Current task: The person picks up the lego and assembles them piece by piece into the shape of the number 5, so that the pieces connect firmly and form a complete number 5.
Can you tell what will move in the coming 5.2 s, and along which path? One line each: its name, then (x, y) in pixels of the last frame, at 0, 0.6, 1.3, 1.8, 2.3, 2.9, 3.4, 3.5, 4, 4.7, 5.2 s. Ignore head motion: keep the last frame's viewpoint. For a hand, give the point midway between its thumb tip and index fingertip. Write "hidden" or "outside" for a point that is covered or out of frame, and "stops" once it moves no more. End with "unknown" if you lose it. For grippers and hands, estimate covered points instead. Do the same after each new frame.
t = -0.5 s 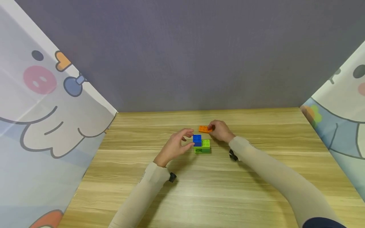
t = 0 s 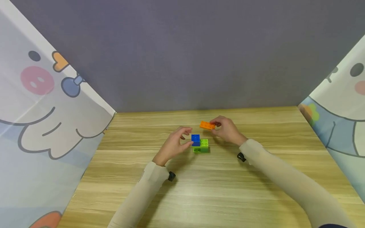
flat orange lego plate: (208, 126) (204, 131) (200, 136) (200, 137) (199, 137) (200, 137) (200, 137) (200, 137) (200, 133) (192, 120) (197, 122)
blue and green lego stack: (200, 144) (200, 144) (200, 144) (200, 144) (200, 144) (200, 144) (200, 144) (200, 144) (201, 144) (199, 136) (202, 140)
left hand: (193, 137) (193, 137) (195, 140) (195, 141) (195, 143) (195, 144) (195, 144) (195, 144) (195, 137) (186, 126) (194, 134)
right hand: (211, 128) (209, 134) (205, 140) (204, 140) (204, 140) (204, 141) (204, 140) (204, 140) (206, 135) (208, 144) (210, 149)

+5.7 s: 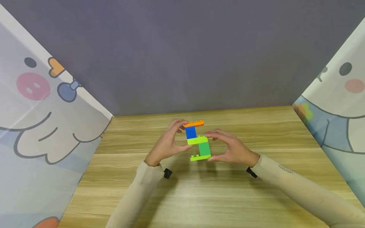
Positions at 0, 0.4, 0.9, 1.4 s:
flat orange lego plate: (194, 124) (195, 124) (198, 129) (200, 130)

